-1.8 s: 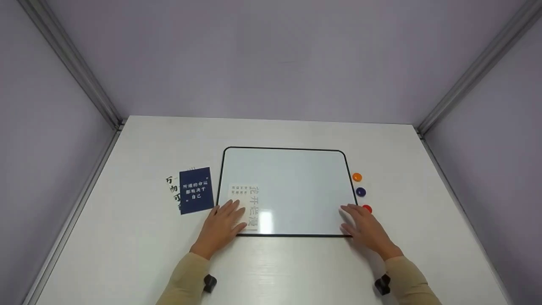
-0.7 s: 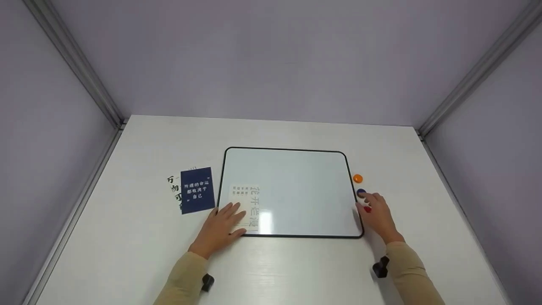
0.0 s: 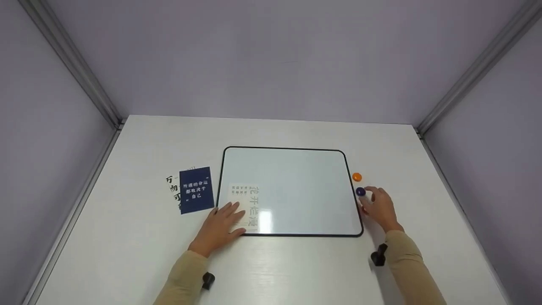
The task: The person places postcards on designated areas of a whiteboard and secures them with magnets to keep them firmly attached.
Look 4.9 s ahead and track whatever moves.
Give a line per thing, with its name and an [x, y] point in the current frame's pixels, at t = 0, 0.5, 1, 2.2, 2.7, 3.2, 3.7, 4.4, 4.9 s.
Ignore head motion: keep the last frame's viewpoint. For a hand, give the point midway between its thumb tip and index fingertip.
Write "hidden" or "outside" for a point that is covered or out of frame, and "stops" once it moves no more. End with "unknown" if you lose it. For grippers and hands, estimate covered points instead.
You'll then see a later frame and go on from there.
white postcard with grey characters: [243, 207] [243, 207] [243, 207] [243, 207] [243, 207] [247, 208] [252, 208] stops
round blue magnet: [361, 191] [361, 191] [360, 191] [361, 191] [361, 191] [352, 190] [341, 189] [324, 190] [314, 189]
left hand: [246, 218] [246, 217] [246, 217] [246, 217] [246, 217] [249, 218] [254, 218] stops
right hand: [361, 192] [362, 189] [361, 188] [361, 191] [360, 190] [352, 190] [341, 189] [323, 190] [314, 189]

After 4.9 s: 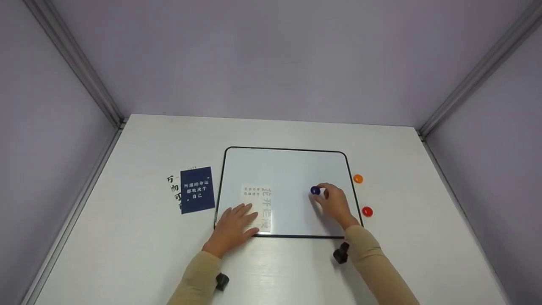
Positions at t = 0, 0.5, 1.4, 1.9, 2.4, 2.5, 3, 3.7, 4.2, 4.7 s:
round blue magnet: [315, 191] [307, 191] [290, 188] [285, 188] [277, 189] [276, 189] [270, 187] [266, 186] [262, 185] [259, 184]
right hand: [315, 190] [306, 191] [290, 188] [285, 187] [278, 188] [277, 188] [272, 186] [267, 185] [264, 183] [261, 183]

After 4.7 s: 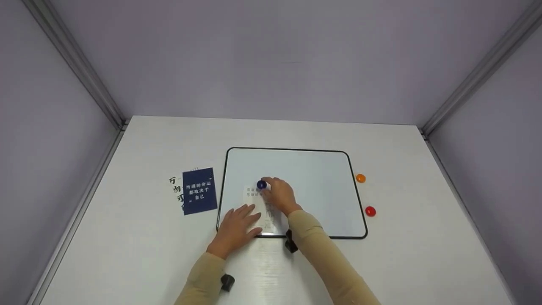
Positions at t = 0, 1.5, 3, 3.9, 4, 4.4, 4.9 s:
left hand: [263, 219] [261, 219] [260, 218] [261, 217] [261, 217] [259, 214] [255, 211]
right hand: [263, 183] [261, 183] [264, 185] [269, 193] [270, 194] [274, 199] [283, 201]

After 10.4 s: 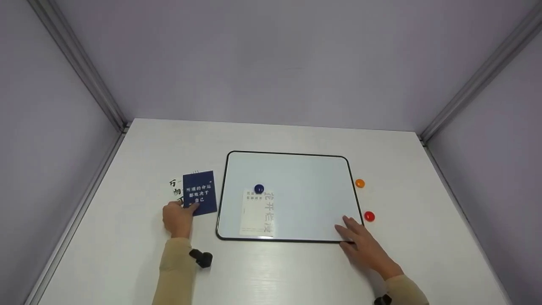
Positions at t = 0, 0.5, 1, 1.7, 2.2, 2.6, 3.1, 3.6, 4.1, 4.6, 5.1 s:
navy postcard with white characters: [200, 194] [199, 194] [199, 194] [196, 193] [196, 192] [198, 192] [198, 192] [201, 190] [204, 189] [209, 191] [213, 191]
left hand: [190, 203] [191, 205] [191, 204] [186, 202] [186, 201] [188, 201] [189, 202] [192, 201] [193, 200] [199, 201] [204, 200]

